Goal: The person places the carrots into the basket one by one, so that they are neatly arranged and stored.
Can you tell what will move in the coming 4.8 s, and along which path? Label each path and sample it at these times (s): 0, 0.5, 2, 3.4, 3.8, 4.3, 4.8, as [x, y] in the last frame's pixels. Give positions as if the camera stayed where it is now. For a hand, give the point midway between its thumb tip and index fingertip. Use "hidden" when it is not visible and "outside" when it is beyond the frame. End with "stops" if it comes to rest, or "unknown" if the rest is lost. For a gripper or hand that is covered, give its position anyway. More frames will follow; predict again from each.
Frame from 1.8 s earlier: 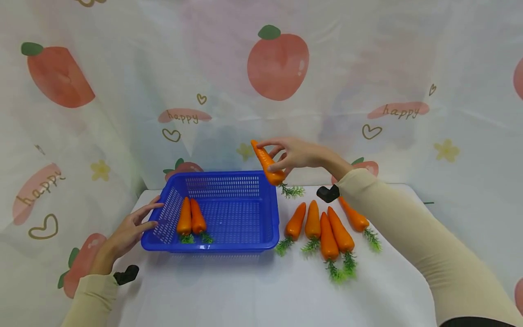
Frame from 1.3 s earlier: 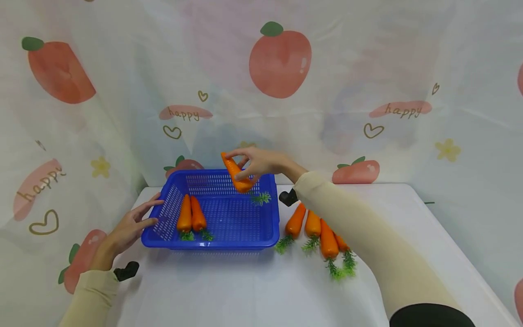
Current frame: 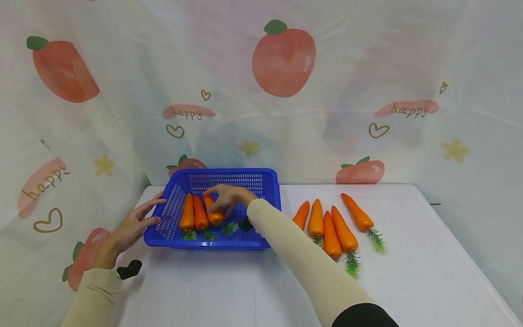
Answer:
right hand: [215, 204] [212, 208] [210, 206] [230, 168] [275, 160] [330, 158] [350, 169]

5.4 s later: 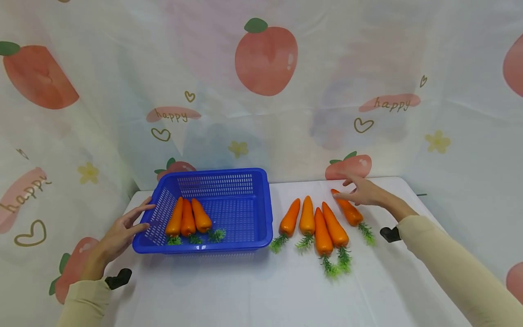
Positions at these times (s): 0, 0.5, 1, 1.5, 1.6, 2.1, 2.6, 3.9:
orange toy carrot: [348, 209] [348, 209] [348, 209] [347, 208] [347, 208] [347, 209] [350, 203] [336, 160]
right hand: [343, 186] [346, 199] [347, 202] [346, 202] [346, 202] [346, 202] [348, 197] [337, 153]

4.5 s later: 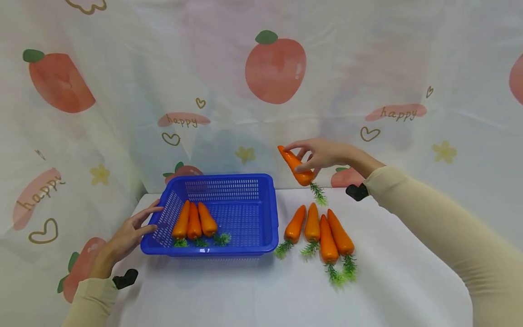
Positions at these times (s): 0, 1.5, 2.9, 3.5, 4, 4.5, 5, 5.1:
orange toy carrot: [297, 167] [223, 200] [219, 216] stops
right hand: [298, 162] [225, 194] [221, 210] [221, 211] [219, 211] [221, 208] [234, 198] [240, 196]

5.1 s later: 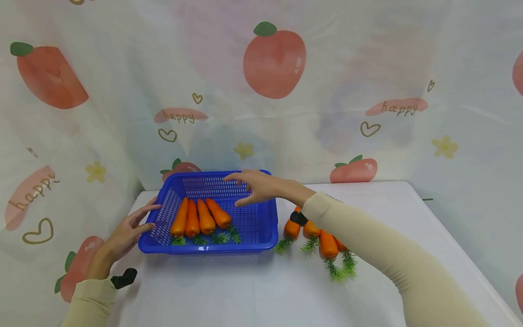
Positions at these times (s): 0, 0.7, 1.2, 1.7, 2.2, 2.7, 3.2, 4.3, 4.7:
orange toy carrot: [342, 245] [342, 245] [342, 245] [342, 245] [342, 245] [342, 245] [342, 229] [346, 233] [350, 223]
right hand: [239, 193] [296, 190] [338, 197] [357, 202] [348, 208] [342, 216] [342, 222] [342, 223] [345, 212]

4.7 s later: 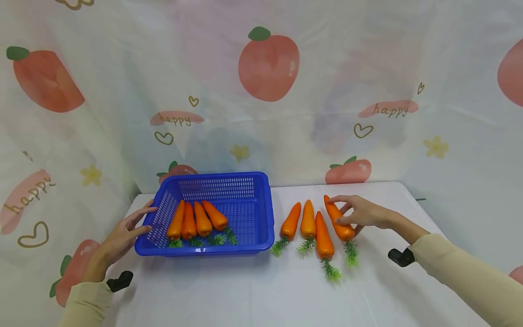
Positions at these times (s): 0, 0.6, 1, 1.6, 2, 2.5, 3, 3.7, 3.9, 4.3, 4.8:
orange toy carrot: [341, 220] [346, 196] [345, 193] [337, 192] [316, 188] [282, 185] [256, 188] [233, 202] [232, 205] [230, 209] [228, 210]
right hand: [340, 212] [347, 187] [347, 184] [339, 184] [318, 182] [284, 178] [257, 181] [234, 197] [232, 200] [230, 203] [228, 206]

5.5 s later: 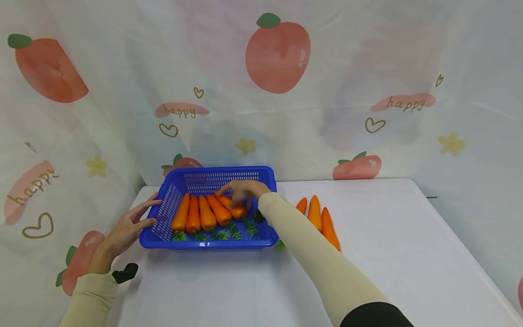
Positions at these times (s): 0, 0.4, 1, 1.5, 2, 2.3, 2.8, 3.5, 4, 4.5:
orange toy carrot: [330, 230] [330, 230] [330, 230] [330, 230] [330, 230] [330, 230] [330, 230] [330, 230] [337, 236] [339, 237]
right hand: [232, 202] [232, 202] [236, 196] [252, 186] [292, 189] [317, 195] [335, 206] [335, 221] [333, 227] [334, 228]

